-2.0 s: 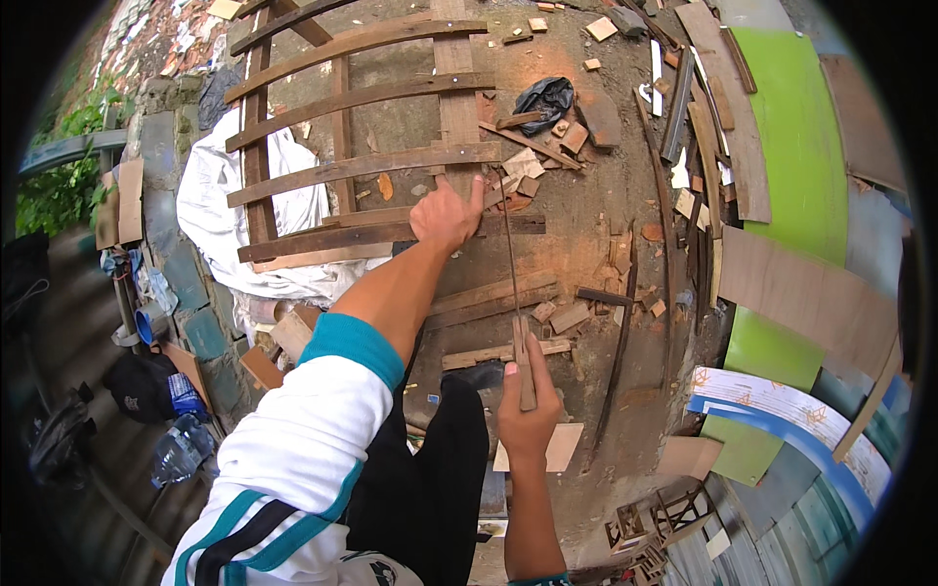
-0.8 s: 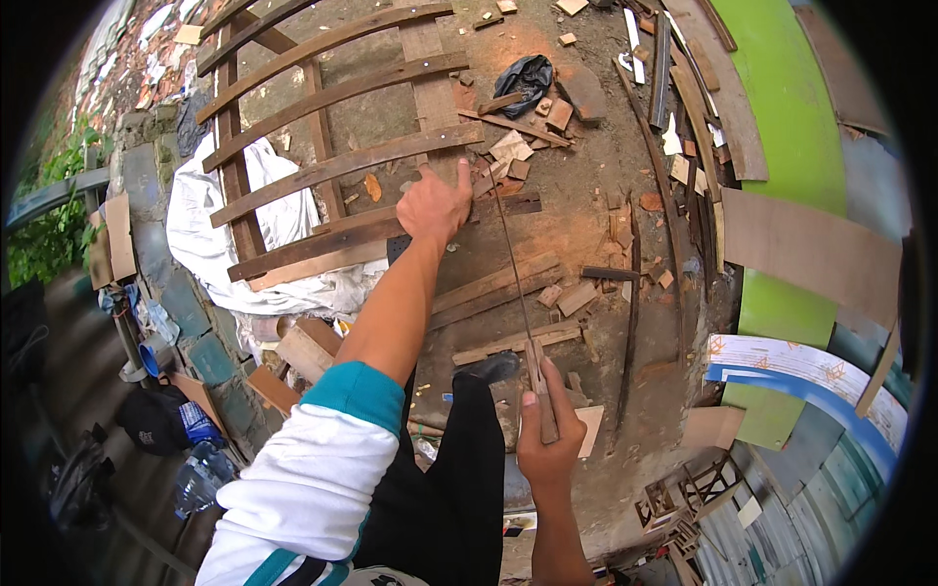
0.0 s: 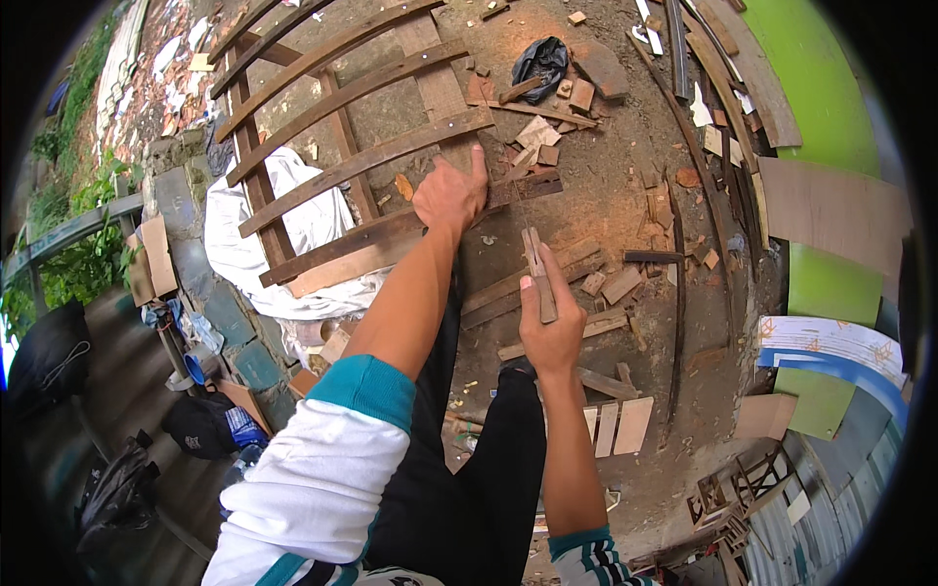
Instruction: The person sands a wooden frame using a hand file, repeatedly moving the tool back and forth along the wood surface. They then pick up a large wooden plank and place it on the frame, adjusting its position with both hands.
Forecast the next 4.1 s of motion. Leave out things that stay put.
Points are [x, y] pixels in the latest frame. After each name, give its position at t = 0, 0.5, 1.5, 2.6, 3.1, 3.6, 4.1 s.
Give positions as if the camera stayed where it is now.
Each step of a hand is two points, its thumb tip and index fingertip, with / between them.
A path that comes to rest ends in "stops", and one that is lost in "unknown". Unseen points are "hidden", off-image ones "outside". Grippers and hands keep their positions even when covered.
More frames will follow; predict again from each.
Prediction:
hand saw with wooden handle: [528, 234] [509, 183] [524, 221] [516, 206] [512, 195] [516, 219] [530, 264]
right hand: [530, 281]/[546, 244] [507, 230]/[521, 201] [526, 282]/[542, 248] [517, 264]/[532, 232] [514, 260]/[529, 230] [520, 295]/[537, 263] [524, 333]/[544, 296]

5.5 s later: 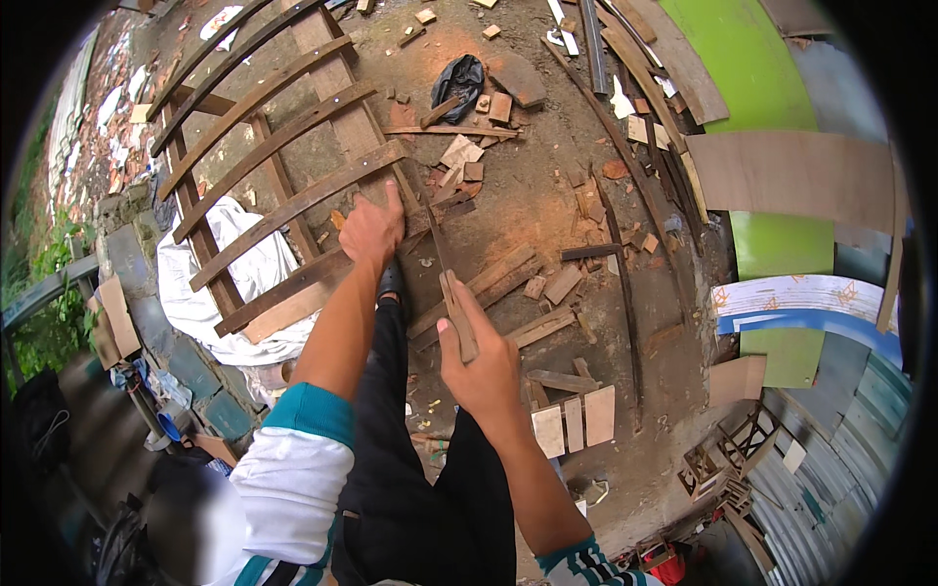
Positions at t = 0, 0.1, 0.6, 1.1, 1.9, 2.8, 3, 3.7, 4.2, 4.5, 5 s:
hand saw with wooden handle: [441, 264] [471, 338] [460, 312] [457, 306] [474, 341] [429, 214] [452, 285] [461, 256] [488, 363] [446, 243] [440, 233]
left hand: [392, 182]/[359, 203] [394, 185]/[362, 207] [393, 183]/[360, 206] [386, 180]/[353, 204] [393, 181]/[359, 204] [409, 190]/[376, 211] [407, 184]/[378, 211] [407, 185]/[371, 207] [401, 183]/[366, 206] stops
right hand: [443, 327]/[461, 284] [472, 404]/[488, 358] [463, 367]/[478, 328] [463, 366]/[475, 332] [475, 399]/[492, 357] [435, 250]/[454, 227] [459, 346]/[477, 300] [471, 328]/[484, 290] [488, 407]/[505, 371] [454, 297]/[468, 264] [447, 293]/[461, 261]

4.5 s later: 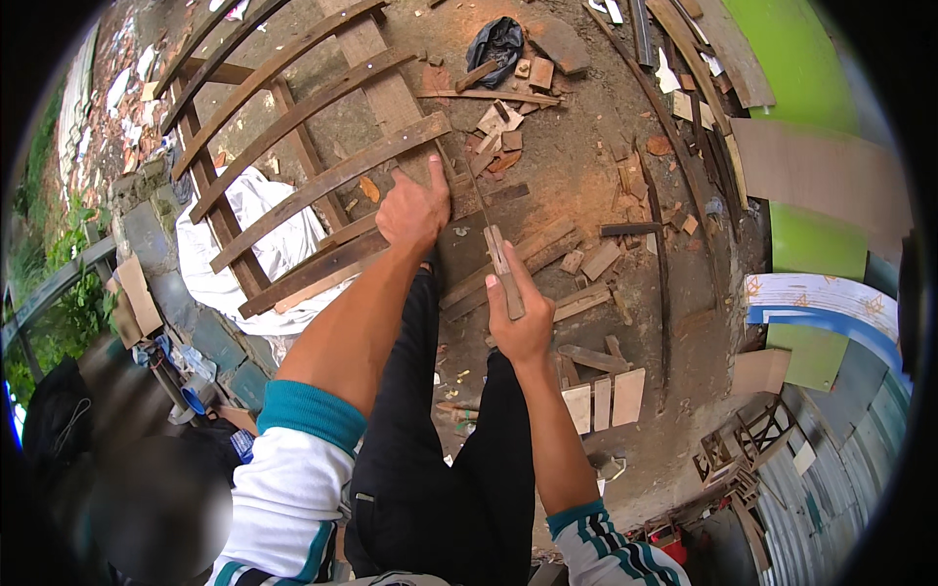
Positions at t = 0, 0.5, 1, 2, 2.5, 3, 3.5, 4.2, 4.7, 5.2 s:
hand saw with wooden handle: [488, 227] [481, 215] [479, 209] [534, 307] [574, 418] [549, 450] [504, 469] [486, 443] [500, 370] [511, 383]
left hand: [432, 164]/[391, 185] [427, 155]/[389, 181] [430, 157]/[391, 180] [415, 156]/[372, 159] [462, 173]/[444, 167] [478, 192]/[472, 183] [500, 206]/[495, 204] [439, 71]/[443, 59] [438, 74]/[434, 72] [428, 52]/[423, 51]
right hand: [496, 287]/[512, 251] [488, 281]/[504, 246] [485, 267]/[500, 235] [528, 335]/[542, 316] [563, 438]/[577, 421] [532, 496]/[550, 480] [481, 531]/[507, 514] [471, 509]/[502, 490] [491, 445]/[507, 430] [501, 443]/[518, 427]

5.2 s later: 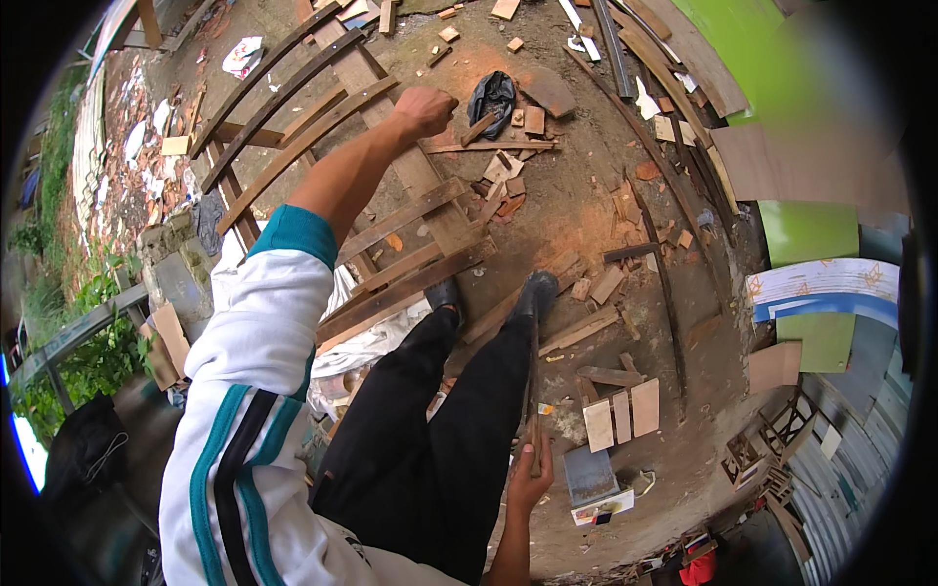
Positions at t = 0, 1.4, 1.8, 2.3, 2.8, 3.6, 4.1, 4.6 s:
hand saw with wooden handle: [533, 396] [545, 385] [555, 398] [543, 302] [566, 263] [665, 229] [763, 224] [805, 193]
left hand: [438, 121]/[434, 120] [438, 142]/[440, 116] [451, 272]/[443, 258] [279, 359]/[297, 376] [392, 385]/[411, 386] [404, 412]/[403, 401] [524, 220]/[517, 224] [625, 155]/[619, 167]
right hand: [529, 446]/[543, 433] [536, 444]/[555, 428] [545, 462]/[571, 439] [564, 333]/[585, 306] [590, 317]/[592, 284] [705, 246]/[694, 227] [785, 227]/[776, 223] [829, 205]/[816, 202]

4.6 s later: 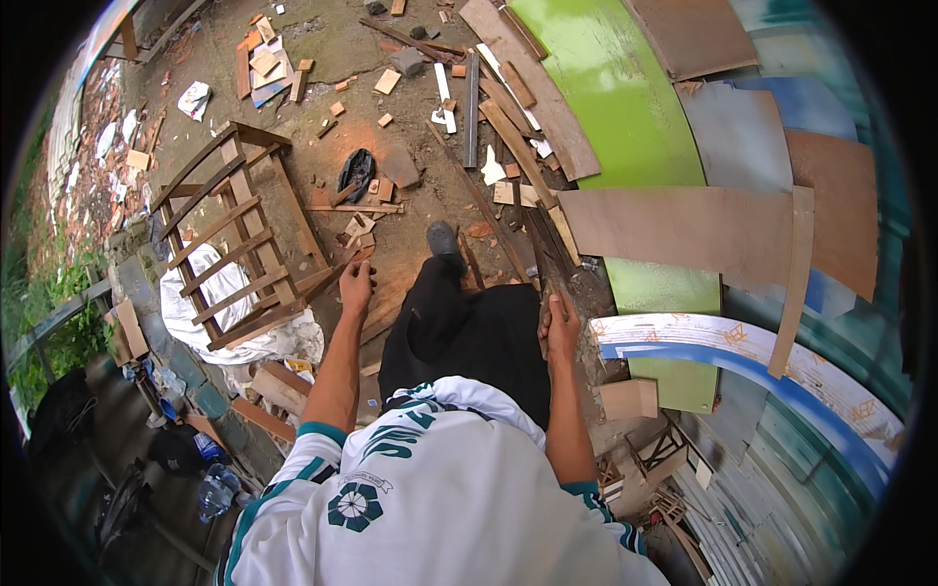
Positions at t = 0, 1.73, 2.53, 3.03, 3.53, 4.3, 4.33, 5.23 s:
hand saw with wooden handle: [548, 281] [506, 185] [506, 185] [506, 185] hidden hidden hidden hidden
long wide wooden plank: [538, 85] [555, 115] [543, 113] [553, 119] [519, 185] [343, 184] [338, 183] [311, 283]
left hand: [368, 262]/[371, 266] [520, 238]/[516, 245] [511, 235]/[507, 242] [538, 190]/[536, 197] [534, 209]/[523, 202] [446, 225]/[429, 213] [435, 227]/[418, 214] [273, 367]/[284, 316]
right hand: [552, 297]/[557, 290] [564, 176]/[572, 164] [565, 157]/[568, 152] [614, 223]/[614, 208] [647, 266]/[645, 251] [424, 161]/[432, 122] [413, 159]/[428, 122] [326, 232]/[365, 197]

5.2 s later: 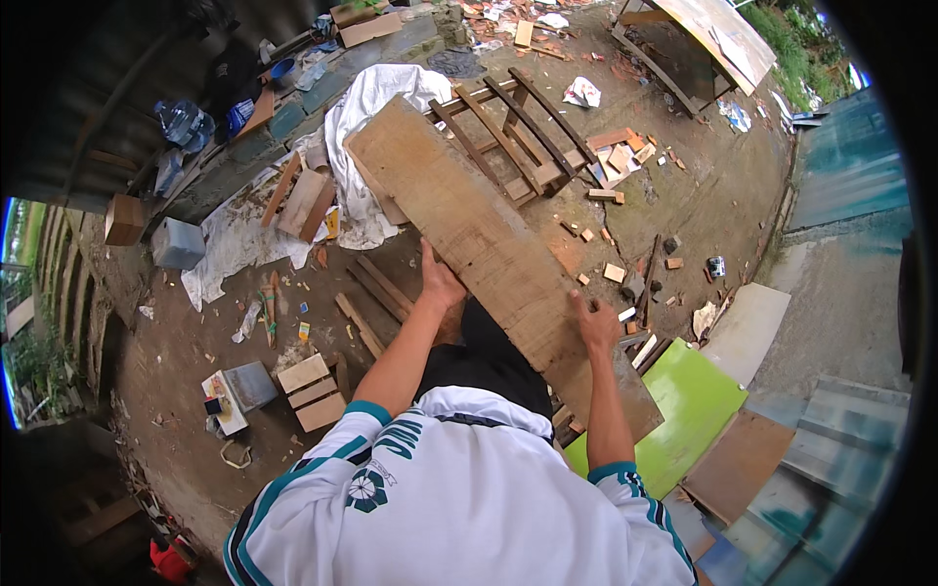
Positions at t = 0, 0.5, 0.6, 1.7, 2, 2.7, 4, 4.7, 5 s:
long wide wooden plank: [498, 267] [492, 219] [490, 210] [468, 136] [477, 157] [471, 157] [448, 134] [437, 104] [462, 126]
left hand: [421, 234]/[464, 240] [285, 202]/[294, 208] [293, 180]/[293, 188] [343, 166]/[346, 194] [345, 181]/[356, 204] [381, 173]/[366, 183] [339, 172]/[346, 185] [322, 149]/[331, 154] [358, 199]/[363, 187]
right hand: [574, 293]/[592, 316] [562, 220]/[583, 233] [558, 202]/[582, 213] [470, 171]/[484, 184] [413, 193]/[430, 209] [420, 183]/[429, 200] [405, 171]/[408, 178] [418, 117]/[415, 138] [417, 150]/[427, 164]

